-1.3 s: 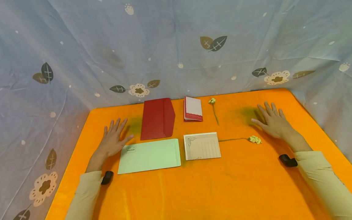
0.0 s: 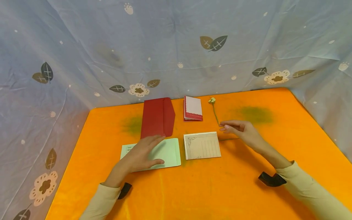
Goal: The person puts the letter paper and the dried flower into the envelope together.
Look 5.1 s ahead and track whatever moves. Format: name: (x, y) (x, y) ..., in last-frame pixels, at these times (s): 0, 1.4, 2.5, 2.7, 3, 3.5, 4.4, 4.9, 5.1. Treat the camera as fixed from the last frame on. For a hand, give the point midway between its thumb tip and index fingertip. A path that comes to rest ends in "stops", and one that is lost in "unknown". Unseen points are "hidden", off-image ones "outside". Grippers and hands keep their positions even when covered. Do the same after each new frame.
left hand: (165, 151) (176, 159) stops
right hand: (224, 125) (182, 149) (178, 155) (178, 154) (179, 153) (198, 139) (212, 140) (211, 138) (212, 134)

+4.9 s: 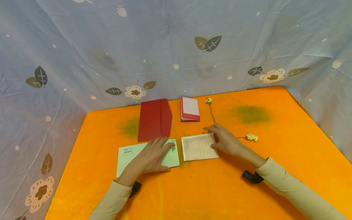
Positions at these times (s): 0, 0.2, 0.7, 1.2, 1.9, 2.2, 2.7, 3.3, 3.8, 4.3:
beige lined letter paper: (200, 147) (200, 147) (199, 145) (196, 146) (191, 151) (191, 150) (188, 150) (186, 151) stops
right hand: (208, 138) (210, 134) (211, 132) (208, 133) (202, 137) (201, 136) (198, 137) (201, 135) (207, 142) (201, 144)

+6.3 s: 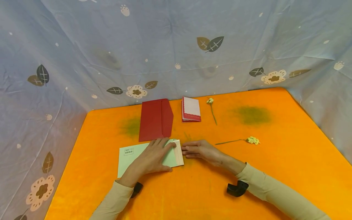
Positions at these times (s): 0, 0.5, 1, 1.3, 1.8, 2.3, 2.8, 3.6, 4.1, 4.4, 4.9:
yellow dried flower with long stem: (246, 140) (246, 140) (246, 140) (246, 140) (246, 140) (246, 140) (246, 140) (245, 142) (239, 135) (228, 137) (208, 142)
right hand: (186, 147) (186, 148) (181, 150) (179, 150) (183, 150) (210, 137) (237, 136) (250, 142) (245, 136) (234, 138) (213, 143)

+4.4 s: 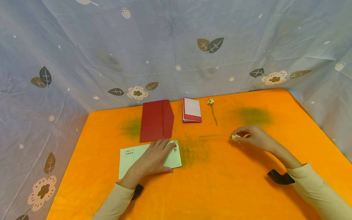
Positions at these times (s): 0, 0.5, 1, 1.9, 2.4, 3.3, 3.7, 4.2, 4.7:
yellow dried flower with long stem: (228, 136) (208, 140) (202, 142) (193, 144) (188, 146) (183, 147) (185, 147) (181, 148) (177, 151)
right hand: (234, 138) (214, 144) (209, 145) (202, 144) (196, 144) (190, 145) (193, 143) (189, 145) (183, 147)

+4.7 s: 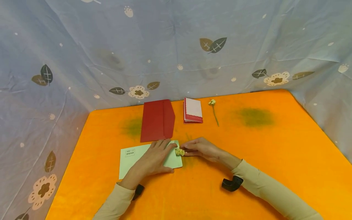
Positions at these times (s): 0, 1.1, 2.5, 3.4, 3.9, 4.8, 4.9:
left hand: (177, 159) (177, 159) (177, 160) (164, 110) (164, 110) (165, 115) (166, 115)
right hand: (184, 147) (185, 151) (186, 140) (167, 120) (164, 121) stops

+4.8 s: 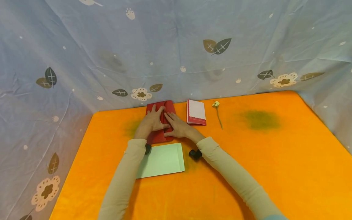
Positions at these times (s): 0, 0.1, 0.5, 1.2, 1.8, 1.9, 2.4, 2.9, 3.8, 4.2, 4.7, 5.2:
red and white folded letter paper: (196, 112) (196, 112) (196, 112) (196, 113) (195, 114) (196, 114) (196, 113) (183, 107) (172, 113) stops
right hand: (164, 124) (164, 124) (168, 126) (195, 107) (198, 107) (200, 107) (202, 112) (192, 106) (180, 111) (179, 111) (180, 108) (177, 110)

